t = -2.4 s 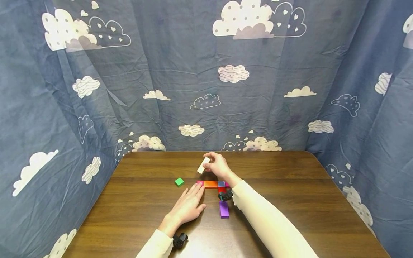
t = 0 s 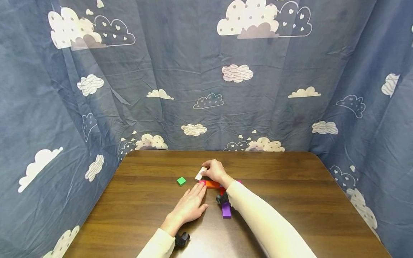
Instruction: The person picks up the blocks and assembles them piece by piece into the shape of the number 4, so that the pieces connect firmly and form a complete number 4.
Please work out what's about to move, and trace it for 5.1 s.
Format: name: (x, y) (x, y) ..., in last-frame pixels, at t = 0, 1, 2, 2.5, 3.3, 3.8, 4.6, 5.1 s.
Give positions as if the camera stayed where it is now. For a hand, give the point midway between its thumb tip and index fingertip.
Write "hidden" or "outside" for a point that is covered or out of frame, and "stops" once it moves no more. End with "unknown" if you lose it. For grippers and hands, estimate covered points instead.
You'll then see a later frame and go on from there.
small green square block: (181, 181) (181, 181) (181, 181) (182, 180) (183, 178) (190, 172) (202, 161) (206, 161)
right hand: (208, 169) (210, 158) (240, 174) (243, 180) stops

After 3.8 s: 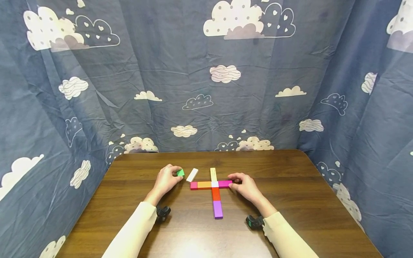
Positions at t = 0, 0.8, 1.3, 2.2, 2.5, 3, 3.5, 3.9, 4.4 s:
small green square block: (181, 173) (193, 162) (197, 162) (198, 166) stops
left hand: (189, 173) (201, 162) stops

